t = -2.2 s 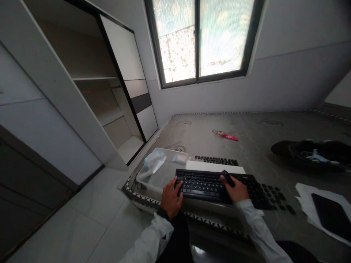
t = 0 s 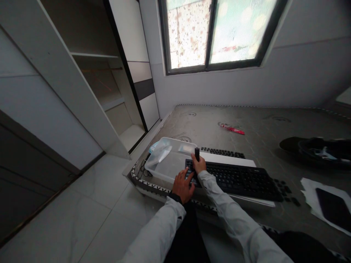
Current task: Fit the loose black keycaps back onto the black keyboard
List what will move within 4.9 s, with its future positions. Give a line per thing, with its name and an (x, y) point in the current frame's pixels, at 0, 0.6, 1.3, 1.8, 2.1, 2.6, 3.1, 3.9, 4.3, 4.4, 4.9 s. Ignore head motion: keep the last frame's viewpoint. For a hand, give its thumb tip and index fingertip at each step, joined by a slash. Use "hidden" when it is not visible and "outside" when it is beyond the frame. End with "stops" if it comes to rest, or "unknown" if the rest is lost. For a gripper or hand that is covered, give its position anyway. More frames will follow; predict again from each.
black pen-shaped keycap puller: (197, 155) (196, 164) (211, 157) (212, 157) (217, 155) (208, 168) (216, 159) (228, 167) (236, 174) (239, 174) (241, 175)
right hand: (191, 155)/(194, 161) (191, 160)/(195, 169) (203, 154)/(205, 163) (207, 152)/(208, 162) (209, 151)/(211, 159) (205, 171)/(204, 168) (205, 162)/(204, 159) (215, 170)/(208, 170) (226, 177)/(220, 176) (230, 176)/(223, 176) (242, 177)/(232, 173)

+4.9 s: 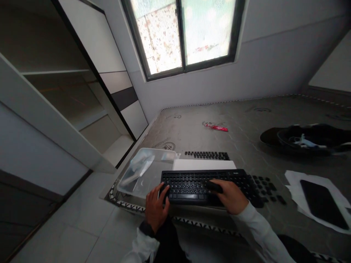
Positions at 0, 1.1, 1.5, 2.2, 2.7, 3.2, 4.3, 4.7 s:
black pen-shaped keycap puller: (214, 187) (236, 182) (268, 183) (260, 179) (259, 179) (259, 179) (260, 181) (256, 182)
small black keycap: hidden (209, 170) (192, 151) (193, 154) (194, 154) (194, 154) (189, 152) (189, 152)
left hand: (166, 198)/(170, 187) (210, 173)/(208, 169) (193, 151)/(191, 149) (193, 155)/(191, 154) (193, 156)/(192, 154) (194, 155)/(192, 153) (190, 152)/(188, 150) (167, 171)/(166, 171)
right hand: (214, 190)/(204, 186) (238, 181)/(228, 174) (262, 181)/(263, 179) (255, 174)/(252, 175) (253, 174)/(251, 175) (252, 174)/(251, 175) (254, 178)/(252, 177) (248, 180)/(248, 178)

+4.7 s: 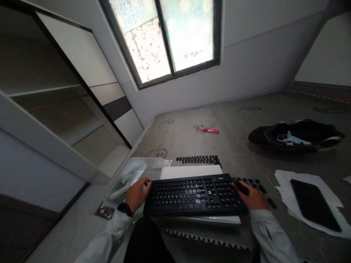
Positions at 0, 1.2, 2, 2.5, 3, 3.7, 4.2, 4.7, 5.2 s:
black pen-shaped keycap puller: (241, 187) (251, 204) (164, 183) (159, 183) (157, 182) (153, 182) (152, 182) stops
left hand: (150, 183)/(150, 182) (149, 231)/(144, 213) (159, 229)/(153, 209) (158, 228)/(153, 209) (157, 229)/(153, 209) (158, 228)/(151, 208) (159, 227)/(147, 206) stops
right hand: (233, 185)/(234, 183) (242, 203)/(249, 198) (159, 176)/(161, 187) (153, 177)/(156, 186) (150, 176)/(153, 184) (145, 180)/(151, 186) unknown

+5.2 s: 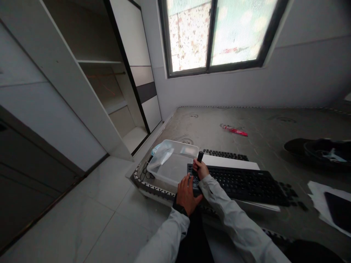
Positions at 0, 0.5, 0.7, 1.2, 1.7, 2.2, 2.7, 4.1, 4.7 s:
black pen-shaped keycap puller: (200, 159) (201, 159) (202, 159) (199, 158) (195, 160) (194, 163) (194, 160) (196, 166) (195, 169)
right hand: (195, 160)/(196, 161) (196, 159)/(197, 161) (196, 159)/(198, 161) (195, 158)/(196, 161) (190, 161)/(193, 164) (189, 163)/(193, 167) (189, 159)/(192, 166) (191, 166)/(194, 172) (190, 167)/(194, 174)

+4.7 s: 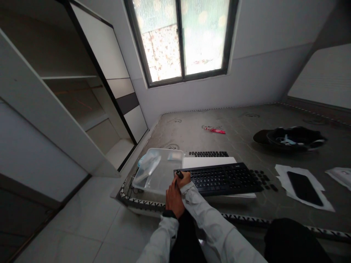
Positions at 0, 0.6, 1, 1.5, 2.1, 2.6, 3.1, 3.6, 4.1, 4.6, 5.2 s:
black pen-shaped keycap puller: (180, 175) (190, 161) (184, 173) (199, 165) (215, 170) (222, 169) (220, 172) (224, 174) (228, 171) (243, 169) (254, 172)
small black keycap: hidden hidden hidden hidden (202, 173) (207, 172) (212, 173) (215, 177) (219, 175) (212, 166) (195, 150)
left hand: (180, 192)/(179, 180) (190, 196)/(180, 178) (191, 196)/(180, 178) (189, 195)/(180, 179) (188, 193)/(181, 180) (188, 192)/(182, 180) (187, 192)/(182, 179) (207, 192)/(203, 178) (222, 181)/(220, 175) (213, 167)/(212, 164) (196, 151)/(194, 150)
right hand: (175, 174)/(180, 180) (183, 161)/(186, 169) (183, 179)/(184, 177) (191, 171)/(189, 168) (203, 173)/(200, 172) (209, 174)/(207, 172) (212, 174)/(210, 174) (216, 177)/(215, 178) (219, 175)/(218, 175) (238, 168)/(236, 168) (251, 170)/(251, 170)

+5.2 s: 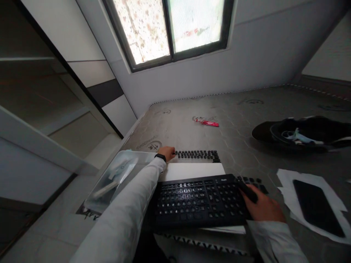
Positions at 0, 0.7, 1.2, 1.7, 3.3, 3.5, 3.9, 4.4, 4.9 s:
black pen-shaped keycap puller: (247, 191) (247, 192) (247, 192) (248, 192) (243, 204) (207, 203) (151, 187) stops
left hand: (175, 155)/(173, 153) (177, 156)/(176, 153) (177, 157)/(176, 154) (178, 154)/(176, 151) (143, 221)/(139, 204) (144, 222)/(138, 203) (142, 221)/(137, 202) (141, 221)/(138, 206) (142, 222)/(138, 207)
right hand: (241, 189)/(243, 187) (241, 190)/(240, 189) (242, 188)/(241, 189) (241, 188)/(240, 188) (220, 198)/(226, 198) (193, 202)/(199, 204) (146, 180)/(149, 192) (146, 182)/(149, 194) (142, 185)/(148, 194)

